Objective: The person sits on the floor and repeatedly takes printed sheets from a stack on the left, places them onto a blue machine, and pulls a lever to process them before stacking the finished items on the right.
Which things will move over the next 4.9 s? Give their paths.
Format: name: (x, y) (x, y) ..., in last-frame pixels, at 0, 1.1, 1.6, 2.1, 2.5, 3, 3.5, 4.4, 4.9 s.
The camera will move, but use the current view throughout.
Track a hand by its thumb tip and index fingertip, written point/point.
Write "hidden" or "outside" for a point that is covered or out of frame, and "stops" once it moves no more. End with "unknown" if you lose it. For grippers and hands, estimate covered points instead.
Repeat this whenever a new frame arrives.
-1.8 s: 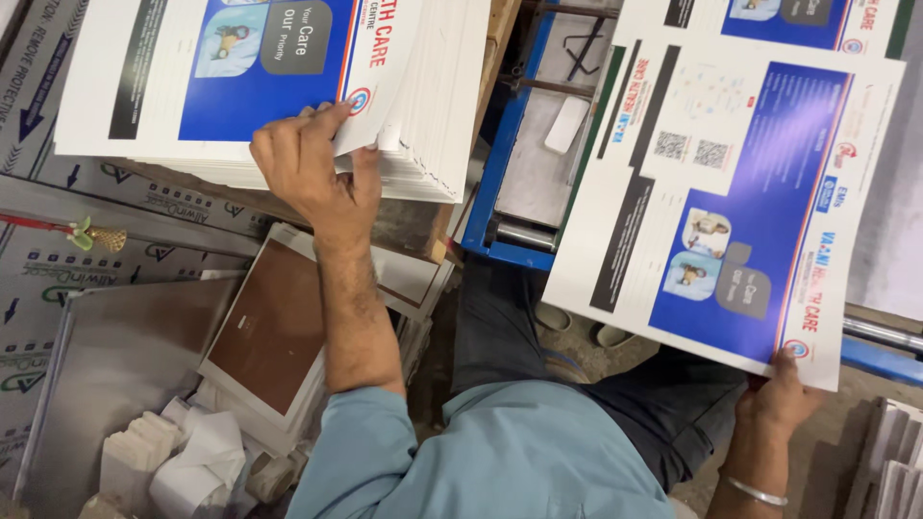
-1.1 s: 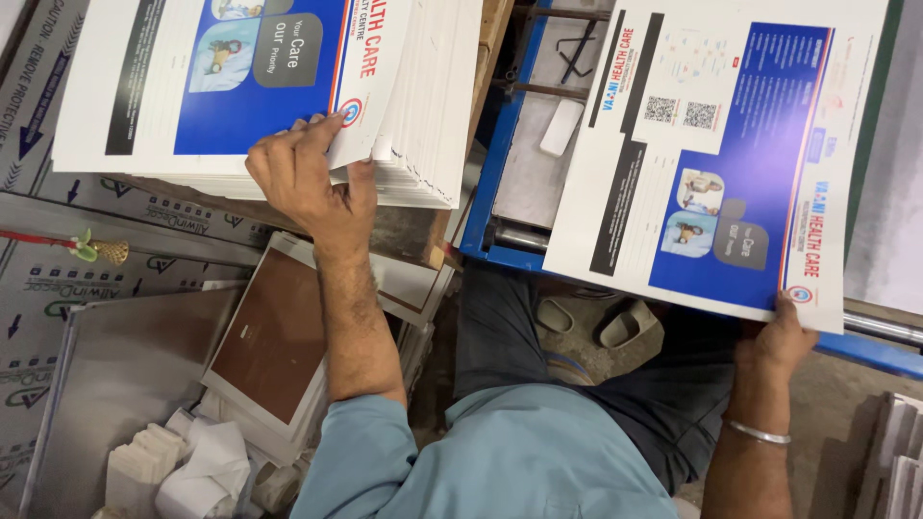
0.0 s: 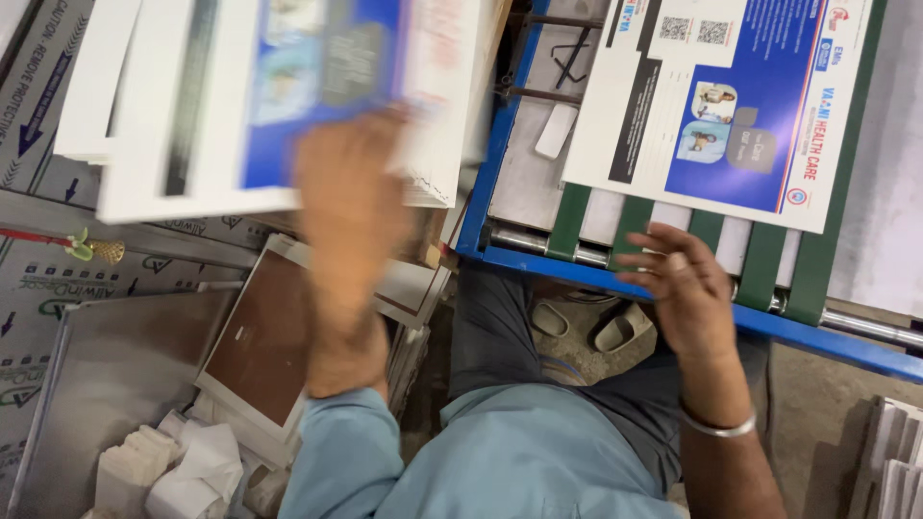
printed health care sheet: (288, 79) (719, 172) (699, 207) (709, 176) (719, 143) (751, 9) stops
printed health care sheet: (94, 72) (251, 69) (251, 62) (248, 59) (249, 55) (238, 60) (375, 81) (736, 155) (704, 216)
printed health care sheet: hidden hidden hidden hidden hidden hidden (116, 71) (248, 53) (235, 52)
left hand: (393, 164)/(398, 111) (360, 161)/(346, 130) (372, 149)/(345, 125) (380, 151)/(347, 125) (382, 153)/(348, 125) (373, 154)/(337, 120) (520, 238)/(522, 175) (369, 169)/(347, 129) (348, 132)/(332, 120)
right hand: (673, 255)/(655, 228) (813, 305)/(832, 286) (780, 368)/(795, 355) (794, 317)/(807, 305) (792, 289)/(787, 276) (760, 298)/(748, 294) (629, 267)/(602, 219) (823, 290)/(840, 275) (785, 357)/(799, 341)

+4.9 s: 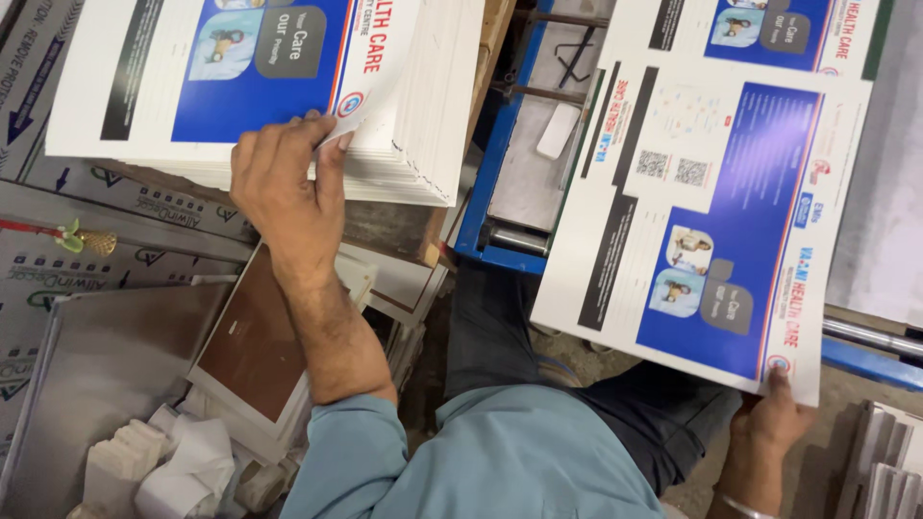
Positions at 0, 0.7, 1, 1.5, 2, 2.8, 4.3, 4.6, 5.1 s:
printed health care sheet: (702, 219) (713, 189) (720, 160) (727, 108) outside outside outside outside hidden
printed health care sheet: (228, 48) (238, 51) (238, 50) (232, 38) (225, 35) (632, 83) (708, 170) (719, 142) (737, 81)
left hand: (344, 132)/(328, 119) (377, 161)/(342, 134) (378, 159)/(339, 133) (373, 160)/(331, 132) (334, 170)/(315, 129) (483, 241)/(452, 189) (351, 139)/(320, 116) (353, 137)/(323, 115) (346, 140)/(327, 102)
right hand: (779, 361)/(794, 345) (792, 323)/(808, 306) (797, 281)/(810, 264) (775, 246)/(766, 227) (738, 247)/(725, 242) (743, 209)/(764, 188) (762, 309)/(785, 291) (781, 273)/(779, 262) (748, 305)/(736, 301)

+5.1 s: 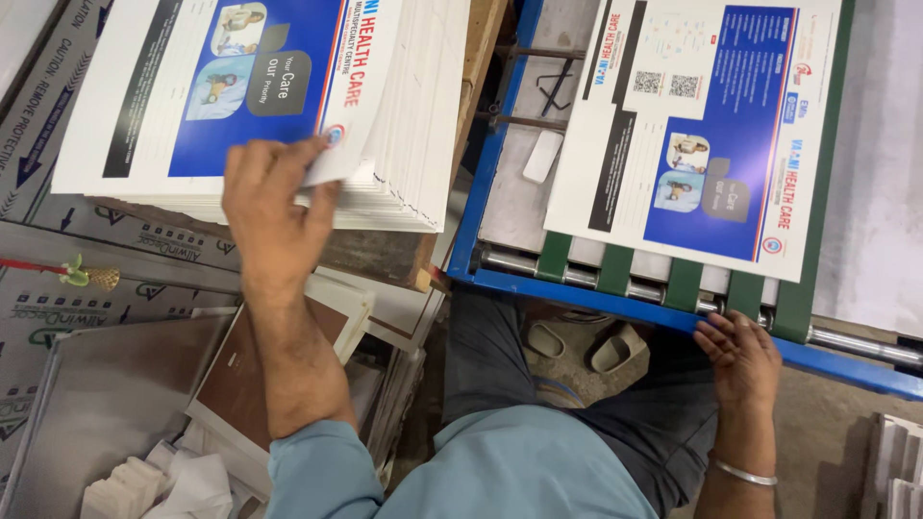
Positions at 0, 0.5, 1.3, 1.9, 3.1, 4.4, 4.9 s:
printed health care sheet: (228, 69) (205, 94) (691, 147) (679, 224) (714, 24) stops
printed health care sheet: hidden (338, 97) (338, 97) (230, 82) (223, 71) (687, 147) (705, 174)
left hand: (341, 172)/(323, 139) (284, 156)/(286, 132) (392, 195)/(339, 131) (362, 169)/(340, 138) (360, 168)/(333, 137) (388, 187)/(340, 134) (339, 171)/(331, 150)
right hand: (743, 313)/(732, 309) (665, 265)/(649, 244) (799, 263)/(818, 249) (777, 349)/(788, 333) (780, 286)/(771, 279) (791, 271)/(818, 259) (796, 296)/(811, 277)

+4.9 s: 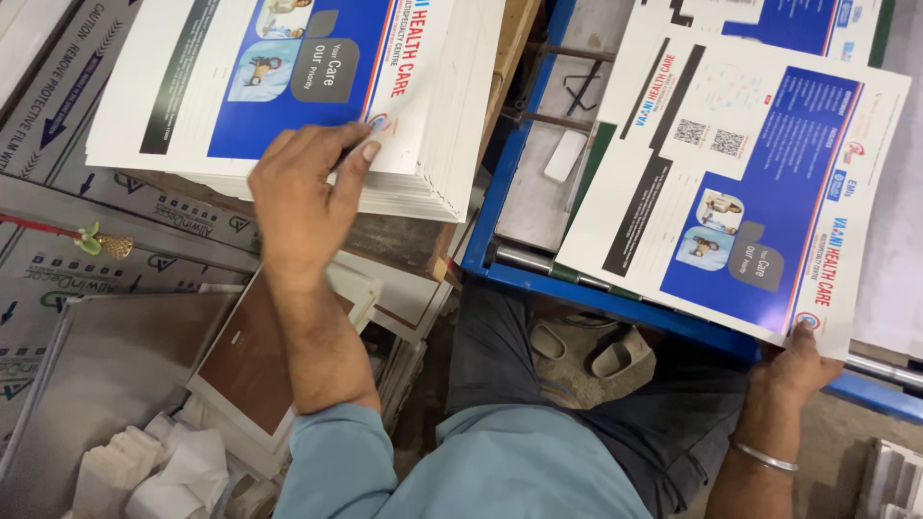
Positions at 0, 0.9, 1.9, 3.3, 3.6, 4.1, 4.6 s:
printed health care sheet: (736, 185) (717, 217) (757, 38) stops
printed health care sheet: (267, 58) (271, 50) (270, 39) (731, 175) (715, 199) (705, 239) (718, 190)
left hand: (365, 152)/(358, 130) (387, 165)/(363, 136) (381, 156)/(357, 119) (386, 175)/(370, 134) (393, 158)/(372, 133) (404, 160)/(378, 137) (396, 156)/(377, 137)
right hand: (807, 315)/(824, 297) (780, 361)/(793, 343) (761, 333)/(754, 326) (819, 317)/(835, 309) (801, 339)/(813, 329) (785, 392)/(801, 376) (796, 322)/(811, 305)

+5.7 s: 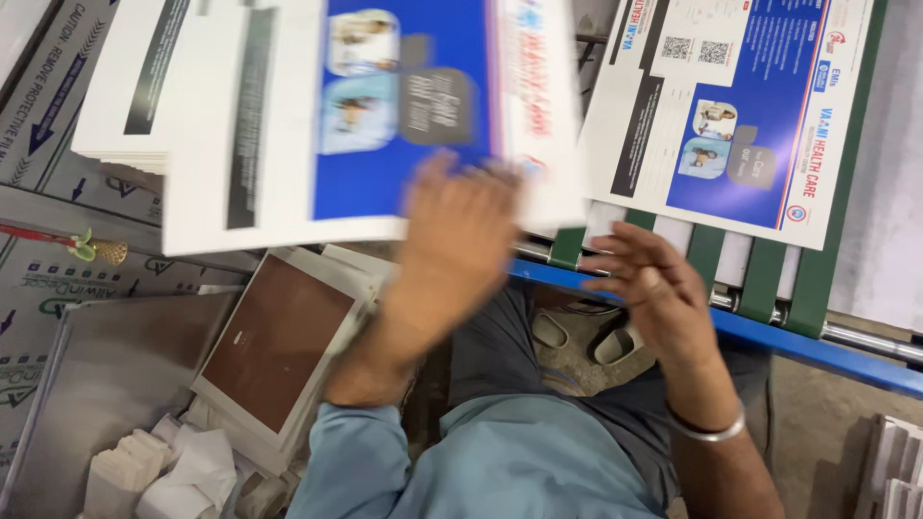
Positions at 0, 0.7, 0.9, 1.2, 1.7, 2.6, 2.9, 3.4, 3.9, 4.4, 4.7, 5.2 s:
printed health care sheet: (372, 84) (719, 156) (732, 193) (709, 205) (695, 227) (727, 130) (732, 82) stops
printed health care sheet: (130, 69) (130, 69) (130, 69) (130, 69) (130, 69) (271, 56) (254, 56) (231, 59) (468, 121) (707, 126) (729, 162) (706, 213)
printed health care sheet: hidden hidden hidden hidden hidden hidden hidden (370, 87) (370, 87) (370, 87) (261, 64) (269, 61)
left hand: (501, 227)/(508, 184) outside outside (611, 489)/(678, 486) (468, 370)/(452, 316) (362, 170)/(346, 130) (351, 159)/(337, 129) (294, 113)/(295, 87) (598, 332)/(604, 256) (389, 158)/(346, 100) (381, 170)/(357, 126) (384, 152)/(359, 124)
right hand: (646, 269)/(625, 230) (809, 304)/(832, 289) (821, 346)/(843, 335) (812, 358)/(836, 338) (796, 386)/(811, 375) (808, 274)/(812, 261) (785, 296)/(776, 289) (722, 274)/(709, 260) (668, 211)/(659, 178) (828, 251)/(841, 229) (836, 291)/(847, 270) (788, 373)/(796, 355)

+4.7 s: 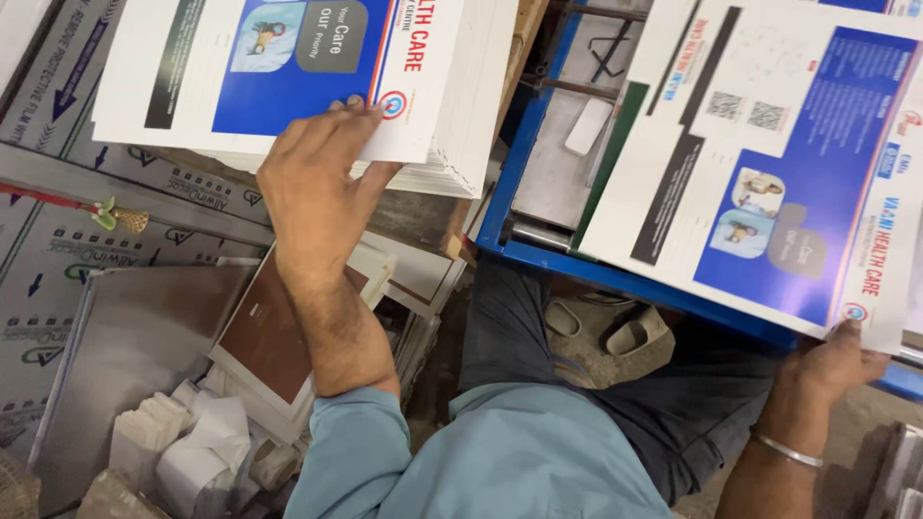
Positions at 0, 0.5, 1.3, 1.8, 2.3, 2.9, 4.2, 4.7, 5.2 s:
printed health care sheet: (761, 166) (732, 218) (765, 152) (783, 97) (783, 97) (783, 97) (783, 97) hidden hidden
printed health care sheet: (274, 46) (280, 42) (277, 31) (271, 38) (467, 89) (766, 137) (737, 205) (754, 155) (762, 113)
printed health care sheet: hidden hidden hidden hidden (165, 56) (165, 56) (286, 38) (281, 33) (281, 29)
left hand: (395, 160)/(372, 113) (398, 142)/(373, 111) (394, 145)/(368, 114) (371, 166)/(360, 121) (605, 274)/(617, 221) (411, 162)/(384, 102) (402, 141)/(384, 105) stops
right hand: (861, 302)/(874, 281) (803, 383)/(812, 364) (832, 307)/(817, 298) (789, 309)/(780, 300) (664, 249)/(639, 198) (873, 282)/(894, 265) (813, 363)/(823, 348) (837, 298)/(833, 284) (813, 319)/(810, 311)

